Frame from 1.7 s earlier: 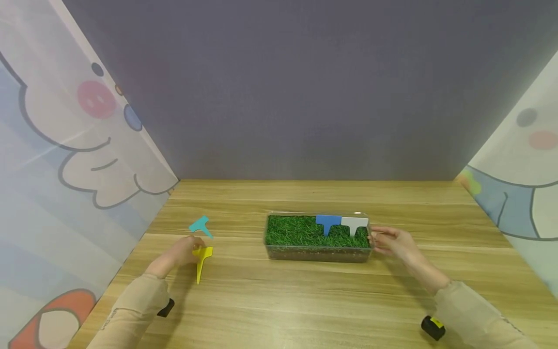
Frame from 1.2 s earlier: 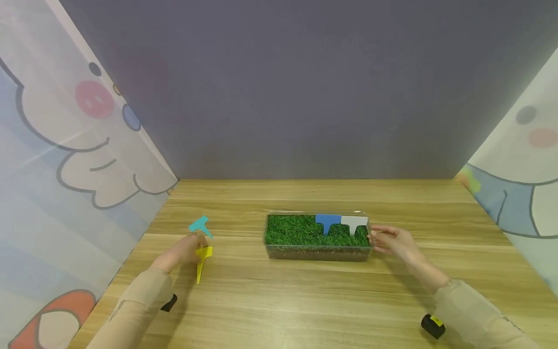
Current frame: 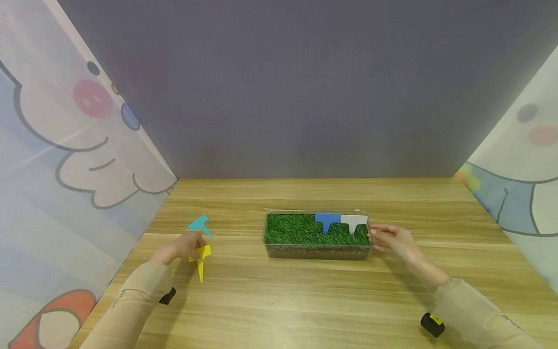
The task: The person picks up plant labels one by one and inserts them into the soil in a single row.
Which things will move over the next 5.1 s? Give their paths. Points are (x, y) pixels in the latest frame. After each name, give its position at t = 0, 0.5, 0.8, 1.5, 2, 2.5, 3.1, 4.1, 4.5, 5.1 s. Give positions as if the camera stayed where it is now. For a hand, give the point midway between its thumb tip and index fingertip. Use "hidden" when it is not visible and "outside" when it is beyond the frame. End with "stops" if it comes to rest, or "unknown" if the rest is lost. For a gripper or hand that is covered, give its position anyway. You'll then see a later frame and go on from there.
yellow plant label: (201, 255) (201, 255) (200, 253) (206, 246) (218, 232) (233, 222) (249, 216) (279, 212) (289, 211) (298, 213)
left hand: (196, 261) (196, 259) (195, 253) (201, 243) (212, 230) (228, 220) (246, 213) (278, 209) (290, 209) (301, 211)

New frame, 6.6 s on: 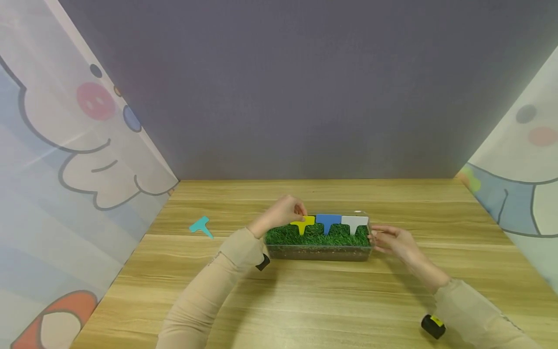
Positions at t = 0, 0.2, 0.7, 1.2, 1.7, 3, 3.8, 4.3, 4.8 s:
left hand: (307, 222) (307, 222) (307, 222) (306, 221) (304, 218) (264, 217) (227, 218) (207, 218) (199, 219)

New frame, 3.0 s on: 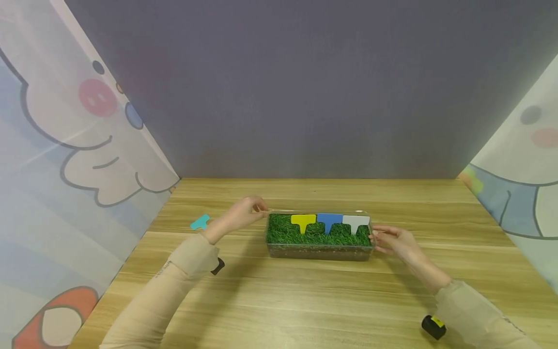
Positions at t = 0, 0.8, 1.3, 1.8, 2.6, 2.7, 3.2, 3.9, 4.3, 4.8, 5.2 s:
left hand: (265, 215) (228, 217) (208, 217) (200, 217) (196, 224) (196, 224) (196, 226) (197, 231) (193, 228) (191, 224) (195, 219)

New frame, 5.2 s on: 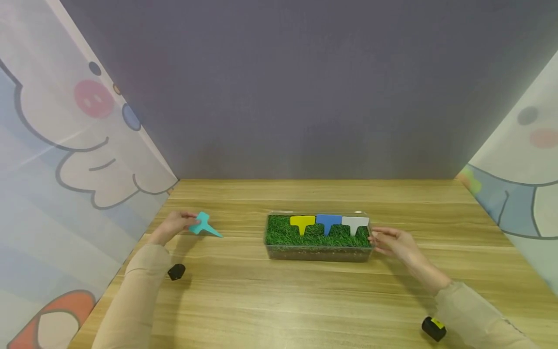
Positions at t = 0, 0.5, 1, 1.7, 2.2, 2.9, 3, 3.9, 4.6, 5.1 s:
teal plant label: (202, 224) (208, 216) (218, 209) (241, 203) (257, 207) (272, 214) (273, 214) (278, 219) (280, 223) (280, 224)
left hand: (193, 221) (200, 212) (212, 205) (235, 200) (253, 204) (270, 211) (271, 212) (277, 217) (278, 223) (280, 224)

